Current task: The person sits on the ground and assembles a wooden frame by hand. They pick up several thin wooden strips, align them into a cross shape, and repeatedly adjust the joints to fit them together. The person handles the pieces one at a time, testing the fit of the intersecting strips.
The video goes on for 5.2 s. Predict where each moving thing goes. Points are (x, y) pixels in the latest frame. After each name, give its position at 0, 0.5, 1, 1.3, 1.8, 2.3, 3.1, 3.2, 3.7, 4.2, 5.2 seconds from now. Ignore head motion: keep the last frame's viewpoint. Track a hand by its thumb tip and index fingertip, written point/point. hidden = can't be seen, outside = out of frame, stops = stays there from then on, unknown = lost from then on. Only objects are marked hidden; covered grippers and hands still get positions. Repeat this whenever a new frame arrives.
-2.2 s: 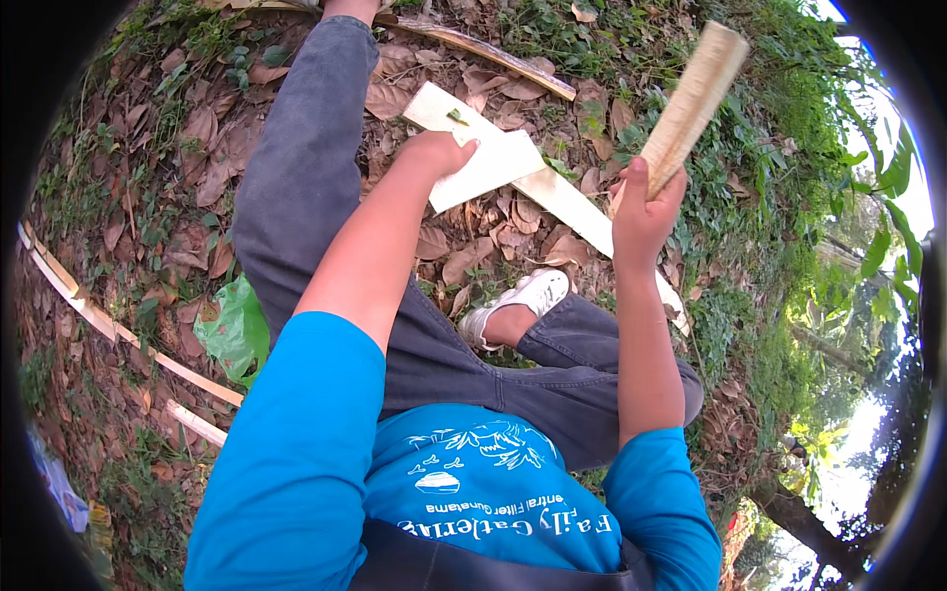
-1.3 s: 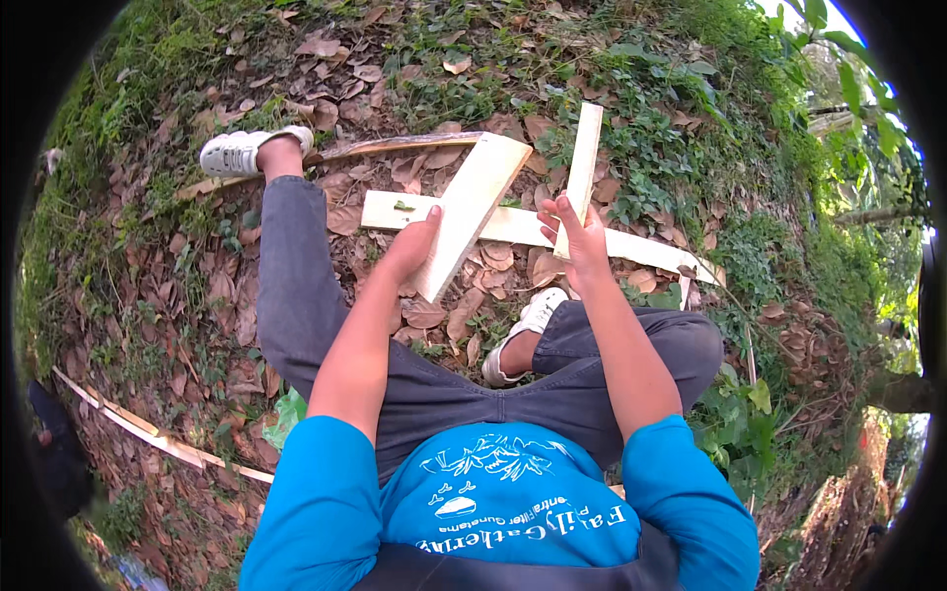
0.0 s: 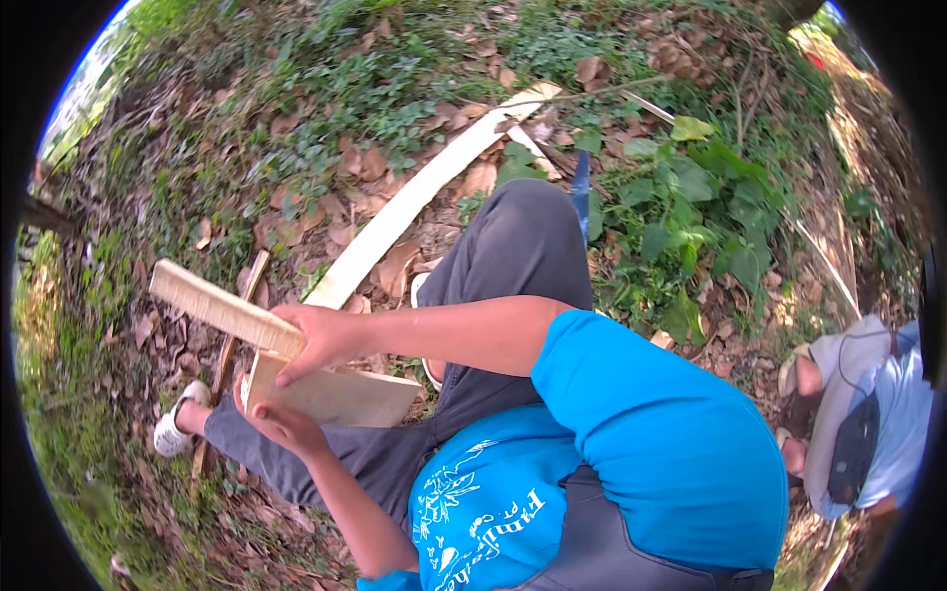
wide flat wooden board: (331, 394) (329, 361) (320, 363) (293, 373) (260, 344) (260, 333) (252, 332) (246, 340) (242, 350) (255, 373) (286, 385)
short narrow wooden stick: (237, 313) (285, 248) (341, 254) (336, 304) (313, 335) (290, 332) (302, 328) (286, 338) (273, 343) (323, 296) (274, 253)
left hand: (254, 416)/(240, 382) (311, 365)/(296, 357) (303, 412)/(294, 404) (255, 388)/(255, 383) (217, 326)/(218, 324) (219, 314)/(213, 312) (208, 316)/(208, 320) (204, 330)/(210, 333) (204, 348)/(210, 352) (218, 398)/(222, 391) (262, 417)/(269, 417)
right hand: (283, 390)/(260, 336) (285, 316)/(298, 271) (336, 291)/(347, 283) (368, 327)/(364, 305) (345, 350)/(331, 326) (316, 350)/(313, 331) (325, 346)/(320, 322) (311, 359)/(304, 332) (307, 358)/(300, 333) (325, 318)/(332, 312) (288, 310)/(291, 284)

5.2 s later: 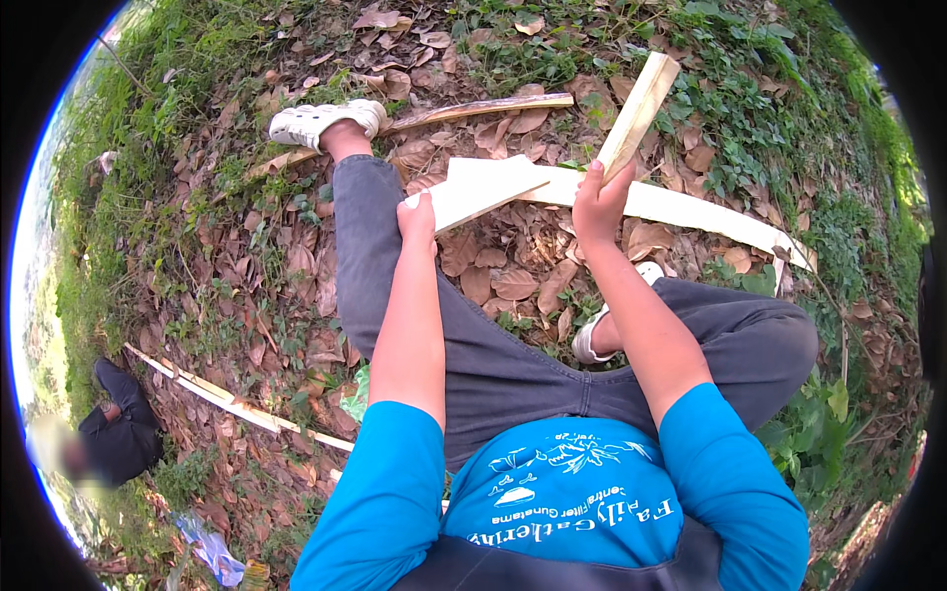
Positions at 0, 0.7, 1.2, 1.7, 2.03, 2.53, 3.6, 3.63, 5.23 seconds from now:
wide flat wooden board: (475, 195) (498, 184) (489, 191) (493, 190) (492, 190) (493, 195) (619, 311) (619, 312) (536, 251)
short narrow wooden stick: (632, 124) (580, 156) (663, 121) (721, 99) (626, 74) (603, 165) hidden hidden (624, 238)
left hand: (424, 190)/(426, 196) (445, 177)/(441, 184) (434, 185)/(432, 192) (437, 183)/(438, 191) (441, 185)/(440, 193) (438, 188)/(438, 192) (560, 405)/(553, 341) (561, 406)/(553, 341) (484, 257)/(465, 237)
right hand: (588, 166)/(608, 154) (582, 192)/(602, 181) (610, 153)/(643, 151) (665, 119)/(679, 120) (613, 129)/(623, 133) (603, 210)/(616, 204) (678, 235)/(677, 200) (678, 236)/(677, 201) (600, 202)/(602, 191)

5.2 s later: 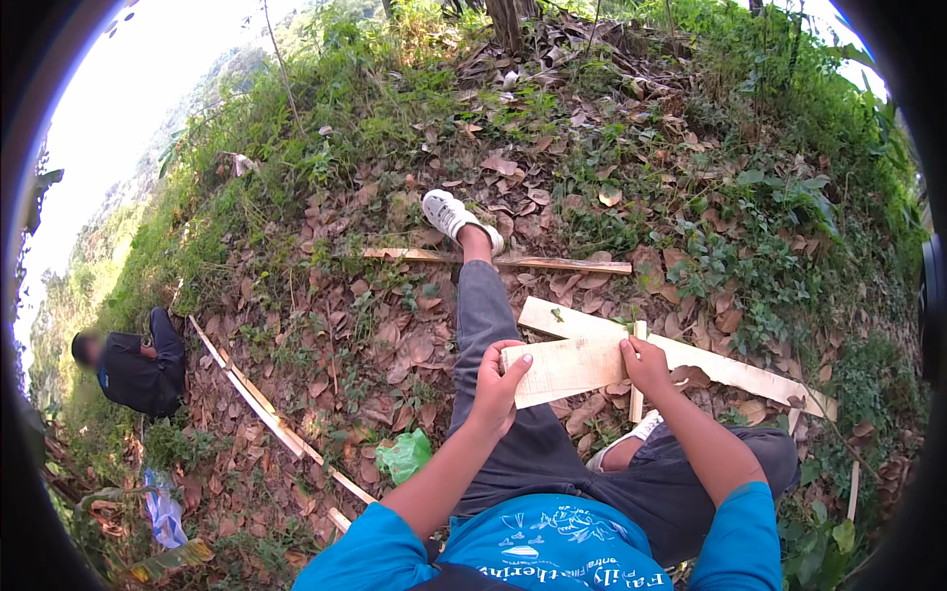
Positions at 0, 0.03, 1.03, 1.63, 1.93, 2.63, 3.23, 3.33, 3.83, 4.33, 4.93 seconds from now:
wide flat wooden board: (567, 368) (564, 364) (561, 294) (552, 282) (550, 277) (550, 278) (548, 277) (545, 278) (550, 277) (561, 288) (535, 327)
short narrow wooden stick: (638, 372) (637, 370) (634, 354) (590, 303) (590, 330) (595, 291) (580, 321) (578, 313) (585, 295) (614, 346) (614, 365)
left hand: (529, 355)/(520, 342) (527, 349)/(518, 337) (561, 262)/(542, 253) (559, 223)/(539, 230) (557, 215)/(540, 224) (555, 216)/(540, 225) (540, 216)/(527, 225) (534, 217)/(522, 227) (539, 216)/(530, 227) (553, 232)/(544, 237) (505, 304)/(503, 308)
right hand: (622, 342)/(627, 336) (617, 339)/(621, 333) (617, 379)/(628, 377) (585, 338)/(592, 336) (588, 348)/(597, 348) (588, 332)/(598, 329) (580, 347)/(592, 349) (579, 338)/(590, 339) (580, 330)/(586, 333) (604, 353)/(600, 364) (606, 374)/(605, 383)

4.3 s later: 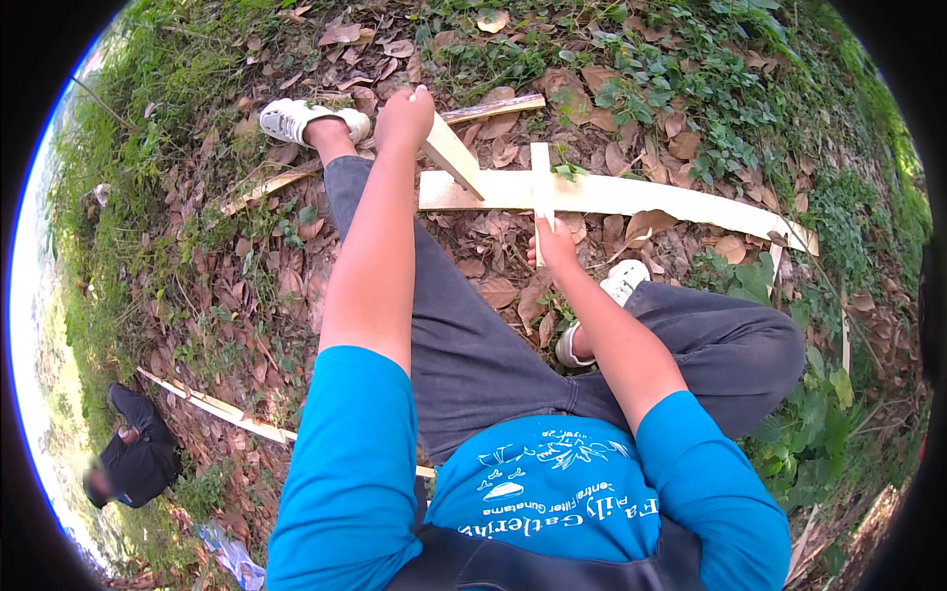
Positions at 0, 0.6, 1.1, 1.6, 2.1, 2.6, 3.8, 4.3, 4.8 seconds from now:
wide flat wooden board: (451, 154) (435, 216) (479, 200) (471, 234) (475, 253) (412, 267) (520, 215) stops
short narrow wooden stick: (543, 201) (551, 222) (559, 207) (677, 244) (651, 296) (621, 294) (541, 184) hidden hidden
left hand: (415, 91)/(408, 99) (386, 206)/(387, 209) (401, 258)/(449, 249) (459, 315)/(483, 281) (475, 345)/(508, 281) (404, 310)/(485, 279) (518, 236)/(510, 240) (527, 242)/(513, 245) (516, 243)/(494, 230)
right hand: (534, 214)/(532, 225) (543, 238)/(546, 244) (536, 210)/(536, 220) (673, 302)/(659, 223) (667, 293)/(632, 264) (637, 265)/(611, 269) (544, 204)/(546, 190) (542, 201)/(540, 200) (565, 169)/(565, 169)

